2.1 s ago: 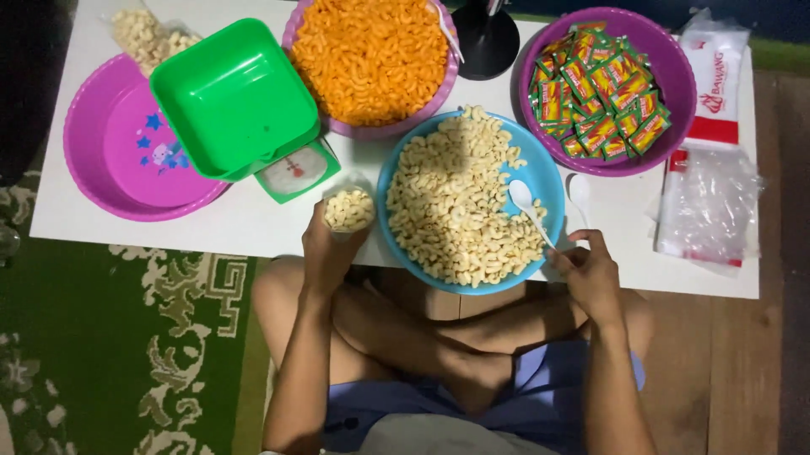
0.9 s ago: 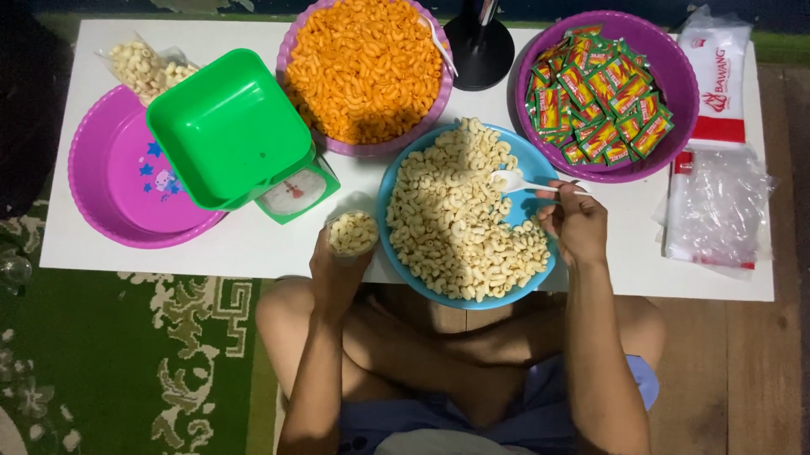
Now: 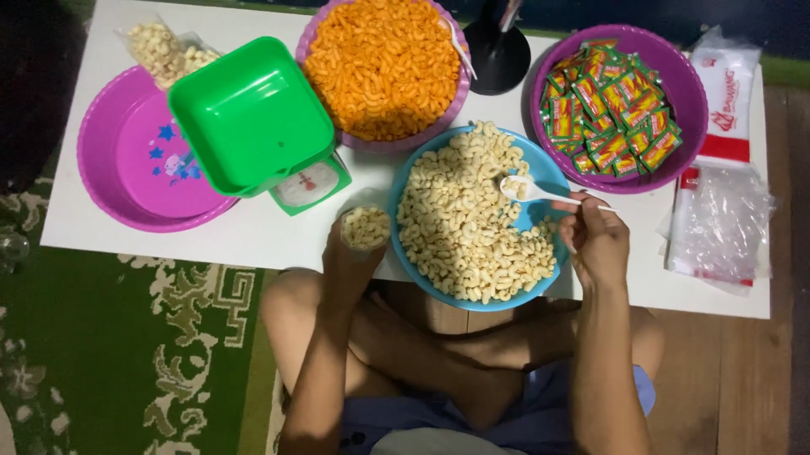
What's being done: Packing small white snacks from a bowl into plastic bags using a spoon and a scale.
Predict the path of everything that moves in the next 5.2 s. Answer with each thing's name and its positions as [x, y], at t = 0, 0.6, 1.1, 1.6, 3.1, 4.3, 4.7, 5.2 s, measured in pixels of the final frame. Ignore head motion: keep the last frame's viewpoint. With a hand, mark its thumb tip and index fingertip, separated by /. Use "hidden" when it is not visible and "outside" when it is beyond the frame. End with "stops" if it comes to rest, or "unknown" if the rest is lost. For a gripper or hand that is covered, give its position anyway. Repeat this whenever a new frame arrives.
white plastic spoon: [547, 195] [419, 216] [539, 206] [539, 204] [555, 220] [573, 195] [557, 213] [567, 214]
clear bag of white snacks: [364, 229] [378, 220] [369, 229] [366, 227] [376, 225] stops
right hand: [592, 201]/[575, 194] [447, 220]/[427, 213] [581, 216]/[557, 209] [552, 211]/[539, 204] [585, 226]/[567, 223] [612, 208]/[597, 201] [587, 216]/[571, 214] [606, 223]/[590, 219]

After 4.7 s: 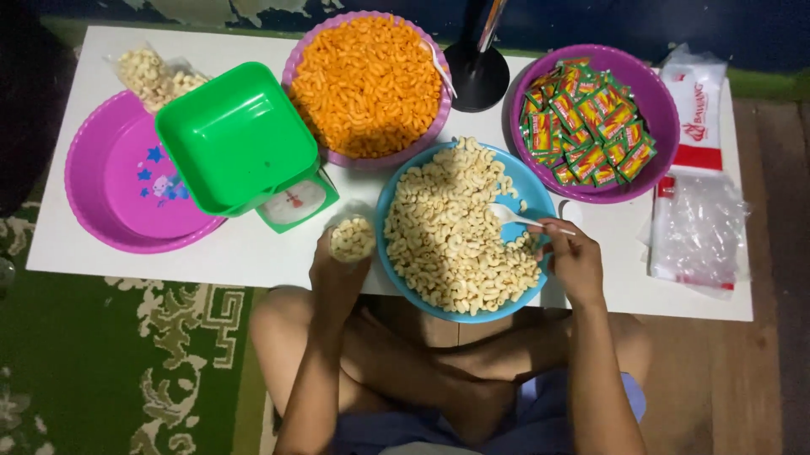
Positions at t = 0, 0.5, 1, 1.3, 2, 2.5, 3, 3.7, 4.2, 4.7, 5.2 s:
white plastic spoon: [525, 221] [535, 222] [523, 229] [526, 228] [446, 228] [503, 217] [530, 232] [527, 233] [471, 236] [453, 223] [532, 236]
right hand: [552, 223]/[538, 222] [570, 228]/[556, 226] [551, 229]/[536, 229] [560, 229]/[544, 226] [491, 230]/[473, 224] [541, 234]/[524, 231] [561, 237]/[546, 232] [563, 241]/[548, 239] [515, 240]/[498, 236] [490, 238]/[476, 227] [560, 242]/[547, 239]

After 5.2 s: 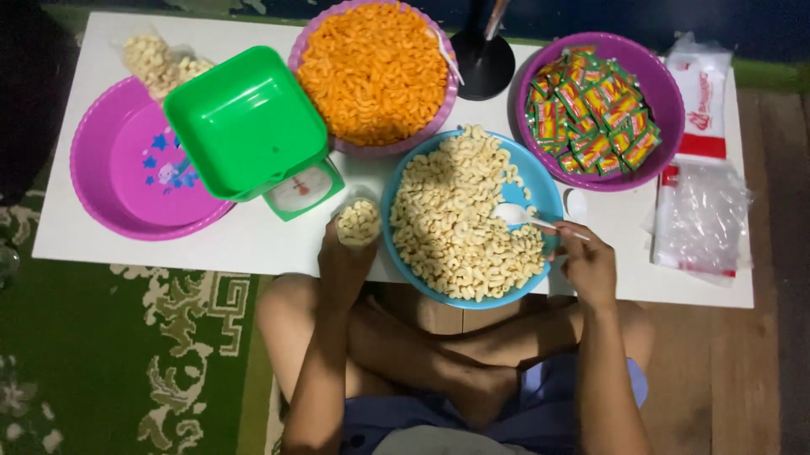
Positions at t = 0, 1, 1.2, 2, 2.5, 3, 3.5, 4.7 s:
white plastic spoon: [538, 222] [524, 220] [520, 222] [538, 229] [524, 219] [406, 226] [555, 210] [536, 218]
right hand: [566, 229]/[553, 226] [555, 225]/[541, 223] [547, 225]/[532, 225] [567, 229]/[551, 229] [563, 227]/[548, 223] [434, 244]/[414, 227] [588, 224]/[573, 216] [572, 224]/[557, 220]

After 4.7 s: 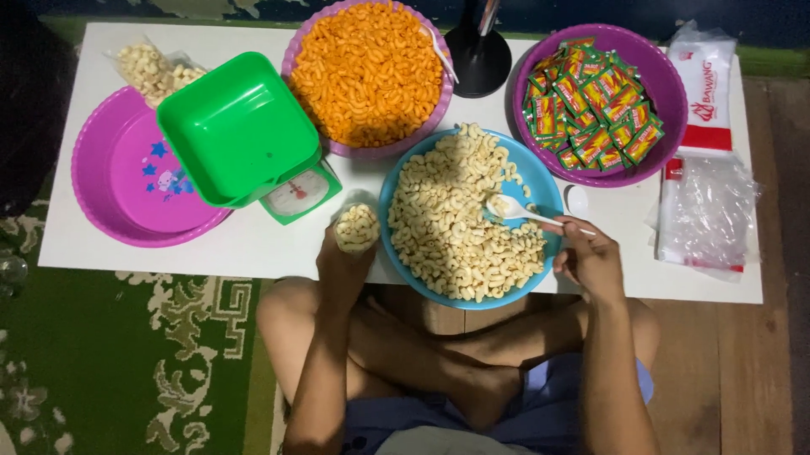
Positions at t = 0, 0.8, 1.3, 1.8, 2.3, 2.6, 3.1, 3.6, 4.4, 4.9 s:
white plastic spoon: [538, 217] [395, 226] [408, 228] [484, 224] [518, 227] [520, 233] [531, 234] stops
clear bag of white snacks: [356, 226] [362, 228] [364, 225] [343, 224] [245, 209] [205, 114] [227, 124] [234, 128] [224, 122] [231, 129]
left hand: [381, 236]/[344, 215] [379, 242]/[349, 211] [378, 242]/[347, 212] [372, 234]/[334, 214] [278, 245]/[249, 203] [233, 157]/[190, 107] [250, 171]/[198, 96] [251, 170]/[203, 106] [239, 160]/[188, 100] [255, 177]/[183, 85]
right hand: [575, 223]/[560, 220] [425, 231]/[404, 224] [437, 246]/[419, 234] [520, 244]/[504, 232] [547, 245]/[539, 234] [548, 248]/[540, 237] [558, 251]/[554, 239] stops

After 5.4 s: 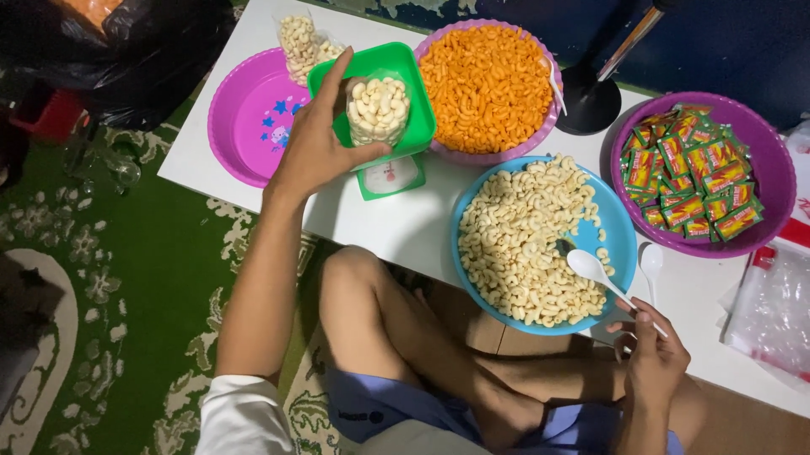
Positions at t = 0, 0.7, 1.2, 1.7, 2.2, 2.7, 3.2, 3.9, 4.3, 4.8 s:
white plastic spoon: [614, 288] [611, 288] [637, 291] [642, 291] [674, 325] [686, 336] [688, 341] [670, 337] [623, 307] outside
clear bag of white snacks: [377, 111] [353, 85] [254, 79] [310, 89] [265, 92] [263, 77] [268, 76] [269, 64] stops
left hand: [384, 159]/[349, 52] [362, 124]/[336, 70] [274, 105]/[248, 81] [330, 128]/[309, 100] [279, 108]/[257, 92] [252, 83]/[244, 58] [263, 94]/[229, 56] [257, 97]/[237, 72] [271, 152]/[264, 150] [733, 361]/[743, 359]
right hand: [642, 314]/[637, 301] [644, 316]/[635, 306] [670, 320]/[664, 311] [679, 322]/[673, 309] [722, 321]/[693, 315] [748, 332]/[714, 326] [716, 360]/[687, 356] [714, 379]/[698, 357] [662, 345]/[655, 333] outside

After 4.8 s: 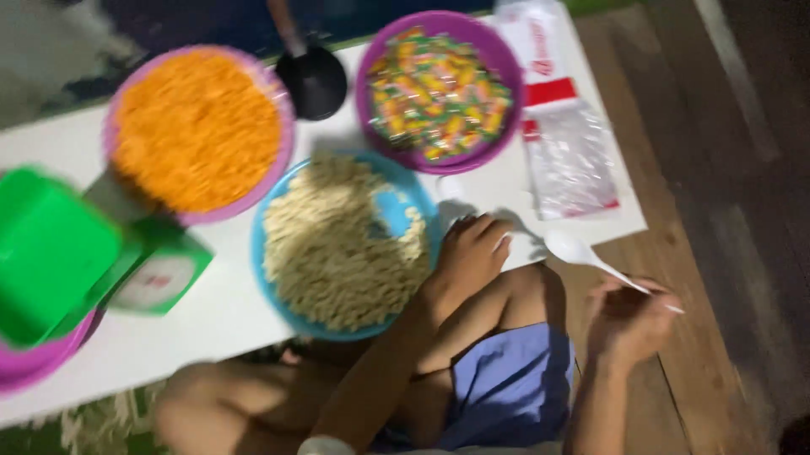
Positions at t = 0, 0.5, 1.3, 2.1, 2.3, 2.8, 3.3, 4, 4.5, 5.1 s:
white plastic spoon: [607, 268] [633, 247] [596, 182] [554, 208] [587, 207] [565, 192] [387, 243] [347, 293] [368, 285] [369, 295]
empty clear plastic bag: hidden [582, 146] [574, 154] [551, 171] [557, 171] [543, 191] [341, 235] [314, 270] [321, 270] [334, 276]
left hand: [508, 236]/[511, 231] [578, 177]/[577, 171] [562, 164]/[563, 163] [553, 163]/[547, 162] [540, 174]/[547, 166] [530, 198]/[527, 205] [342, 260]/[344, 260] [309, 303]/[305, 295] [294, 299]/[291, 302] [317, 308]/[296, 290]
right hand: [675, 306]/[643, 284] [668, 222]/[646, 230] [584, 161]/[577, 169] [547, 195]/[543, 192] [576, 188]/[563, 185] [568, 183]/[555, 172] [354, 268]/[353, 246] [332, 291]/[326, 290] [349, 263]/[342, 266] [358, 281]/[356, 267]

